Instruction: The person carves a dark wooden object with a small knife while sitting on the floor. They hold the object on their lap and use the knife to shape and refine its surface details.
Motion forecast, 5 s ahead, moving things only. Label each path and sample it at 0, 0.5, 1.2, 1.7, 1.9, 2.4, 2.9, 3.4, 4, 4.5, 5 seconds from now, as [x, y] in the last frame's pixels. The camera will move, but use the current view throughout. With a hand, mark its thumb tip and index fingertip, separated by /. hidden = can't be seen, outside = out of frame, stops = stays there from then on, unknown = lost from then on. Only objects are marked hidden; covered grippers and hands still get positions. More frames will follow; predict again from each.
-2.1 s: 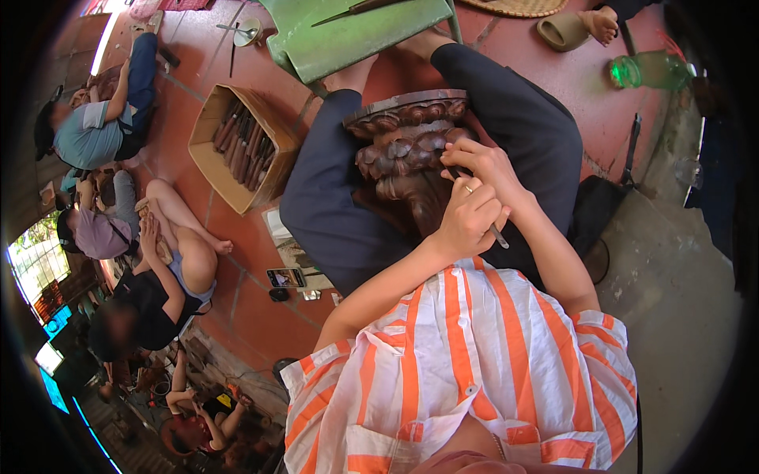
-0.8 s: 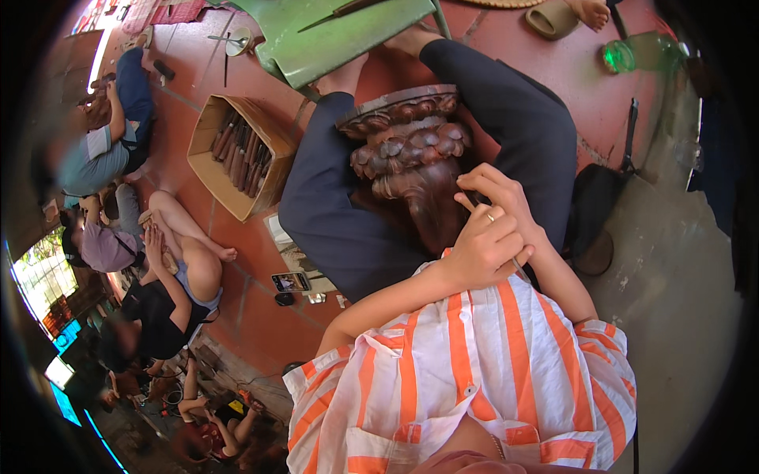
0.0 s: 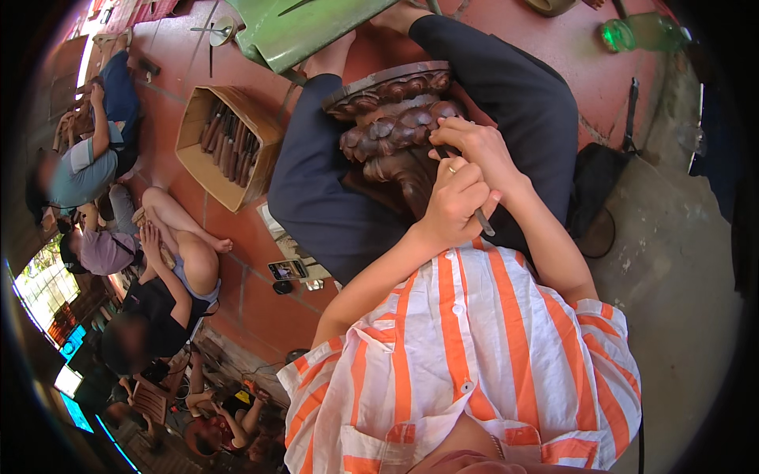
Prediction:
small steel carving knife: [467, 194] [469, 188] [469, 184] [470, 180] [471, 181] [485, 205] [470, 204] [462, 192] [460, 187] [464, 182] [471, 184]
left hand: [498, 196]/[480, 203] [499, 187]/[481, 195] [499, 184]/[480, 195] [500, 182]/[483, 192] [500, 180]/[481, 192] [515, 207]/[495, 216] [502, 210]/[484, 215] [493, 196]/[473, 204] [493, 190]/[473, 201] [496, 185]/[476, 196] [503, 192]/[485, 199]
right hand: [436, 152]/[437, 139] [436, 149]/[439, 136] [435, 149]/[434, 138] [437, 148]/[436, 137] [436, 150]/[436, 137] [448, 166]/[454, 155] [440, 161]/[442, 145] [438, 152]/[434, 142] [439, 149]/[433, 140] [441, 149]/[435, 138] [443, 152]/[443, 139]

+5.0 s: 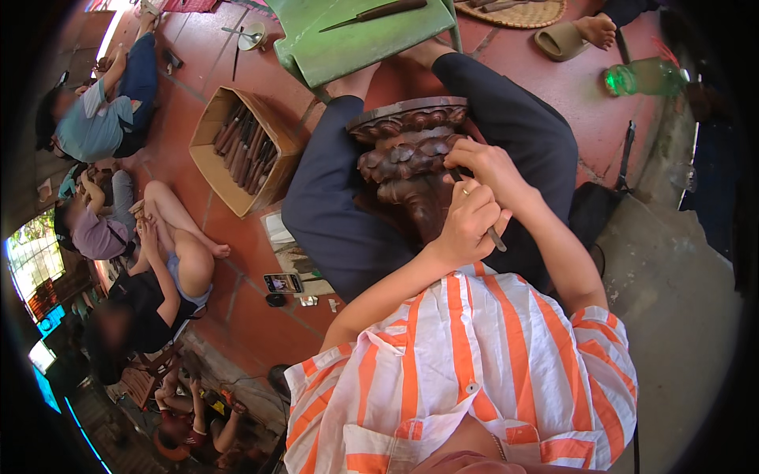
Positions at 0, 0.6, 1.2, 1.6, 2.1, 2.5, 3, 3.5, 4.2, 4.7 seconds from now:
small steel carving knife: [479, 211] [499, 227] [476, 215] [479, 211] [478, 243] [245, 249] hidden hidden [305, 239] [325, 264]
left hand: [508, 219]/[492, 224] [480, 242]/[484, 213] [492, 228]/[483, 220] [496, 233]/[489, 219] [489, 254]/[489, 246] [251, 246]/[272, 242] [316, 258]/[313, 254] [307, 254]/[301, 255] [308, 237]/[305, 235] [341, 263]/[344, 268]
right hand: [455, 180]/[456, 168] [469, 198]/[465, 185] [447, 177]/[448, 168] [451, 177]/[452, 167] [473, 235]/[469, 225] [502, 184]/[506, 177] [545, 140]/[563, 120] [543, 137]/[559, 118] [498, 112]/[529, 94] [505, 100]/[528, 86]

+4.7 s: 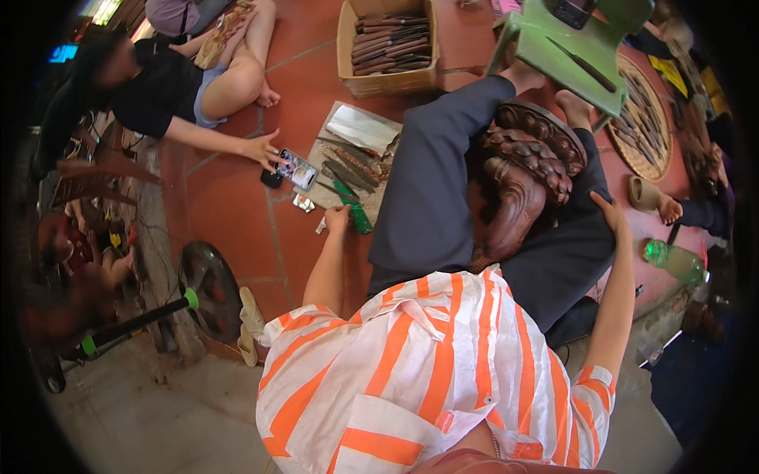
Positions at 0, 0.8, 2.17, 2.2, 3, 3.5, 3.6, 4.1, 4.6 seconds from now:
long green carving blade: [349, 199] [341, 189] [595, 219] [594, 216] [610, 221] [607, 221] [608, 222] [612, 228] [602, 229]
left hand: [347, 203]/[345, 210] [364, 195]/[359, 204] [536, 106]/[535, 88] [527, 106]/[525, 84] [528, 120]/[519, 97] [530, 119]/[519, 99] [529, 119]/[519, 99] [526, 123]/[514, 104] [523, 126]/[505, 109]
right hand: [591, 191]/[604, 199] [593, 192]/[607, 198] [590, 192]/[587, 185] [588, 189]/[584, 183] [597, 196]/[592, 195] [598, 196]/[592, 191] [598, 197]/[593, 192] [598, 194]/[595, 195] [591, 194]/[588, 189]

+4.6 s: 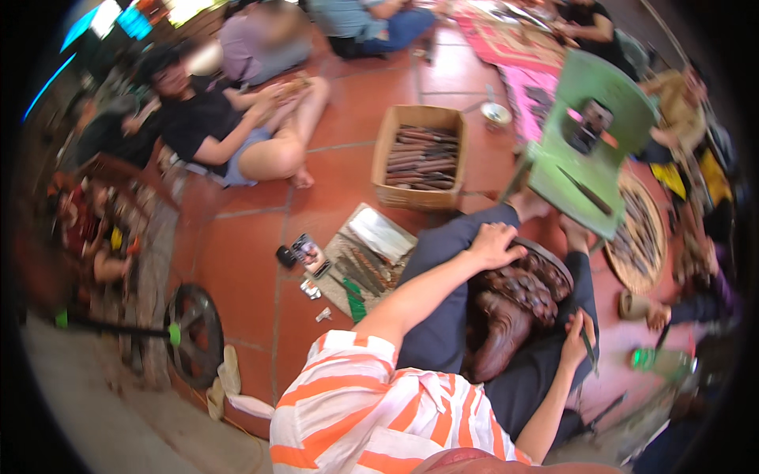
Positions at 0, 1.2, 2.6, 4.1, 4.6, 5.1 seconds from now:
long green carving blade: [587, 345] [559, 346] [565, 330] [563, 327] [577, 331] [575, 335]
right hand: [579, 314]/[578, 310] [540, 314]/[541, 320] [533, 306]/[536, 306] [534, 304]/[539, 304] [542, 304]/[543, 305] [540, 308]/[539, 310]

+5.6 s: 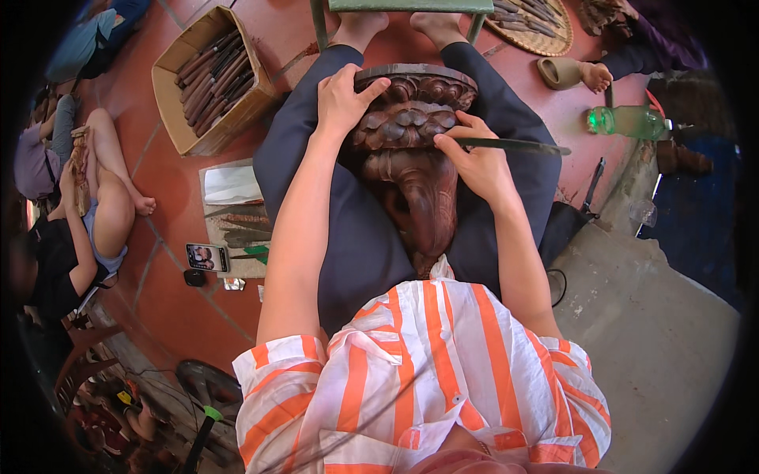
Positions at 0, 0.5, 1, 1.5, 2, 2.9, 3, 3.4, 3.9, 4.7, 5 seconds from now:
long green carving blade: [505, 145] [518, 144] [519, 141] [505, 153] [513, 150] [521, 144] [510, 148] [506, 152] [510, 153] [512, 155] [516, 164]
left hand: [393, 82]/[360, 79] [394, 81]/[363, 79] [391, 83]/[360, 79] [391, 82]/[360, 79] [391, 82]/[362, 77] [392, 82]/[362, 77] [392, 82]/[361, 77] [393, 81]/[360, 76] [391, 82]/[361, 79] [389, 79]/[364, 77] [362, 80]/[353, 74]
right hand: [446, 138]/[448, 135] [452, 136]/[452, 133] [454, 137]/[453, 133] [449, 140]/[444, 140] [456, 137]/[450, 141] [453, 135]/[449, 139] [453, 138]/[448, 141] [455, 137]/[448, 143] [456, 138]/[449, 144] [460, 139]/[453, 143] [470, 144]/[461, 150]

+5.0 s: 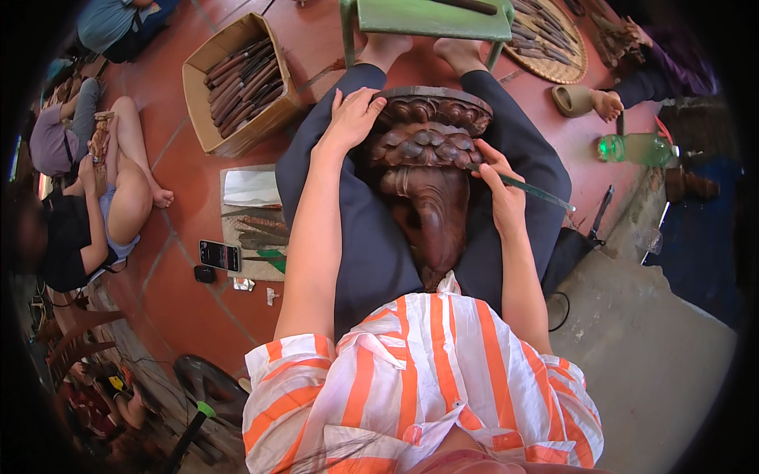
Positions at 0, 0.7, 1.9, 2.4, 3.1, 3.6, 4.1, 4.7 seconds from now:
dark carved wooden furniture leg: [426, 165] [427, 166] [409, 163] stops
long green carving blade: [525, 187] [524, 187] [504, 177] [502, 177] [503, 178] [494, 178] [514, 179] [396, 203]
right hand: [483, 167]/[474, 172] [486, 162]/[474, 165] [453, 159]/[449, 162] [452, 161]/[450, 164] [455, 163]/[451, 167] [442, 159]/[441, 161] [470, 158]/[463, 163] [405, 234]/[411, 239]

